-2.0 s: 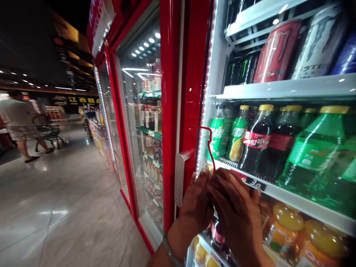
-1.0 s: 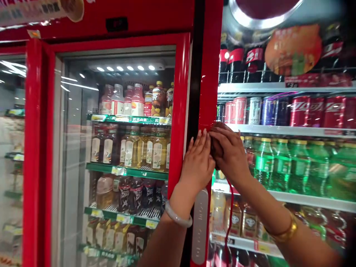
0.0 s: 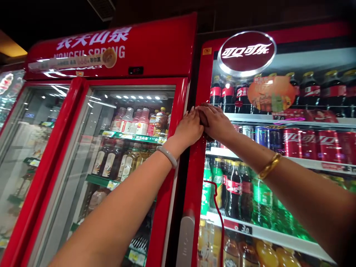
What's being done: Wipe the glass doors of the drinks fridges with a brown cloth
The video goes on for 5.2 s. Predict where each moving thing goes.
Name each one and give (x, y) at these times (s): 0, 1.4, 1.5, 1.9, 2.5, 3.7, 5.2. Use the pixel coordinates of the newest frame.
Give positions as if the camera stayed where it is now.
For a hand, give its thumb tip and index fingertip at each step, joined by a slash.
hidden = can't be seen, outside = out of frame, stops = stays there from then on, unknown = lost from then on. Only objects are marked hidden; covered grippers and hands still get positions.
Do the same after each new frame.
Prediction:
brown cloth: (204, 119) (250, 126) (266, 124) (288, 134) (263, 169) (229, 216) hidden
left hand: (198, 127)/(198, 111) (236, 133)/(234, 116) (238, 135)/(238, 117) (246, 143)/(245, 124) (244, 170)/(244, 150) (202, 222)/(206, 196) outside/(187, 240)
right hand: (203, 123)/(198, 110) (250, 130)/(245, 117) (258, 129)/(256, 114) (280, 138)/(281, 122) (264, 174)/(257, 160) (225, 222)/(222, 207) unknown

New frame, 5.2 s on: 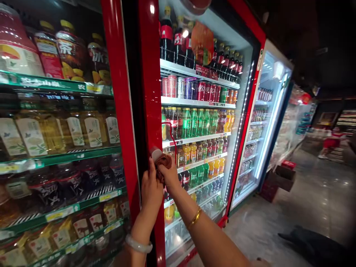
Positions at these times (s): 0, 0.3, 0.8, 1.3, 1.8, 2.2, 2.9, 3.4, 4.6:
brown cloth: hidden (184, 189) outside outside outside outside outside outside (318, 225)
red-framed glass door of the Coca-Cola fridge: hidden (210, 140) (243, 148) outside outside outside outside stops
left hand: (155, 178)/(152, 160) (167, 206)/(167, 179) (222, 230)/(217, 198) (290, 266)/(315, 242) (307, 247)/(323, 220) (331, 252)/(352, 230) (334, 238)/outside (318, 218)/(341, 199) (282, 193)/(292, 177)

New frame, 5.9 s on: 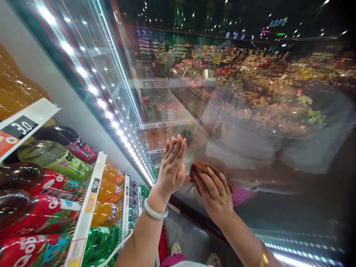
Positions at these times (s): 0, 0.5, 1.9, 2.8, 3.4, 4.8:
brown cloth: (207, 175) (221, 190) (269, 197) outside hidden hidden
left hand: (180, 163)/(185, 144) (194, 180)/(199, 164) (232, 196)/(241, 182) (313, 170)/outside unknown
right hand: (204, 182)/(196, 176) (217, 196)/(210, 191) (258, 204)/(260, 197) (352, 180)/outside unknown

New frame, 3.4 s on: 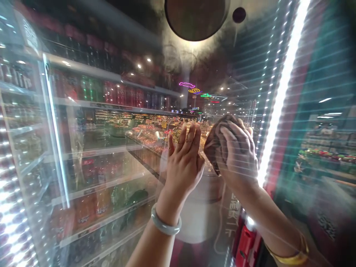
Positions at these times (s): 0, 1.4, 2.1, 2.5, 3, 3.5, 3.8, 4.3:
brown cloth: (222, 141) (185, 105) (171, 99) (155, 88) (129, 101) (98, 113) (111, 120) (104, 143)
left hand: (198, 154)/(202, 130) (167, 115)/(168, 88) (139, 121)/(141, 96) (118, 118)/(122, 94) (104, 118)/(103, 95) unknown
right hand: (215, 152)/(218, 134) (176, 108)/(173, 94) (158, 106)/(156, 91) (143, 100)/(136, 84) (116, 106)/(107, 93) (85, 122)/(79, 113) (97, 133)/(87, 123) (91, 158)/(79, 150)

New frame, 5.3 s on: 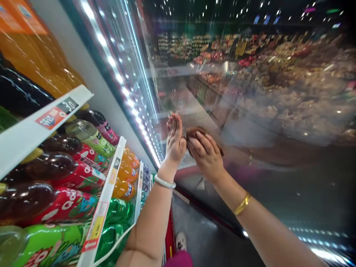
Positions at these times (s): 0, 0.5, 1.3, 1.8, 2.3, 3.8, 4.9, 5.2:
brown cloth: (201, 139) (211, 147) (216, 146) (220, 132) (256, 106) outside (311, 162) (310, 173)
left hand: (185, 134)/(179, 115) (193, 150)/(193, 134) (196, 152)/(196, 136) (198, 139)/(197, 123) (222, 111)/(232, 85) (314, 138)/(351, 110) (266, 166)/(285, 150) (264, 166)/(282, 152)
right hand: (196, 151)/(189, 143) (204, 155)/(199, 148) (208, 157)/(204, 150) (209, 146)/(205, 136) (243, 115)/(247, 99) outside (292, 164)/(308, 158) (296, 173)/(310, 167)

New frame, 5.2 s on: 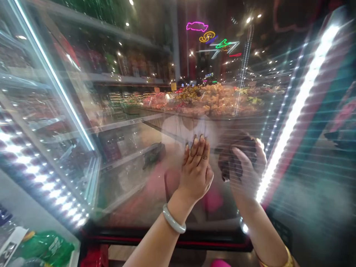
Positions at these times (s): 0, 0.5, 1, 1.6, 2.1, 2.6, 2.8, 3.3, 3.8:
brown cloth: (236, 156) (230, 148) (188, 144) (182, 149) (182, 165) (171, 149) (186, 159) (184, 167) (175, 172)
left hand: (206, 166)/(209, 144) (187, 156)/(185, 137) (198, 189)/(194, 148) (194, 166)/(194, 149) (187, 170)/(190, 160) (175, 158)/(178, 147) (188, 170)/(192, 162) (186, 172)/(190, 167) (183, 178)/(184, 173)
right hand: (230, 161)/(232, 150) (226, 152)/(236, 137) (195, 173)/(201, 148) (199, 149)/(197, 135) (198, 153)/(196, 139) (198, 155)/(196, 141) (198, 155)/(196, 142) (197, 162)/(195, 150) (197, 163)/(195, 152)

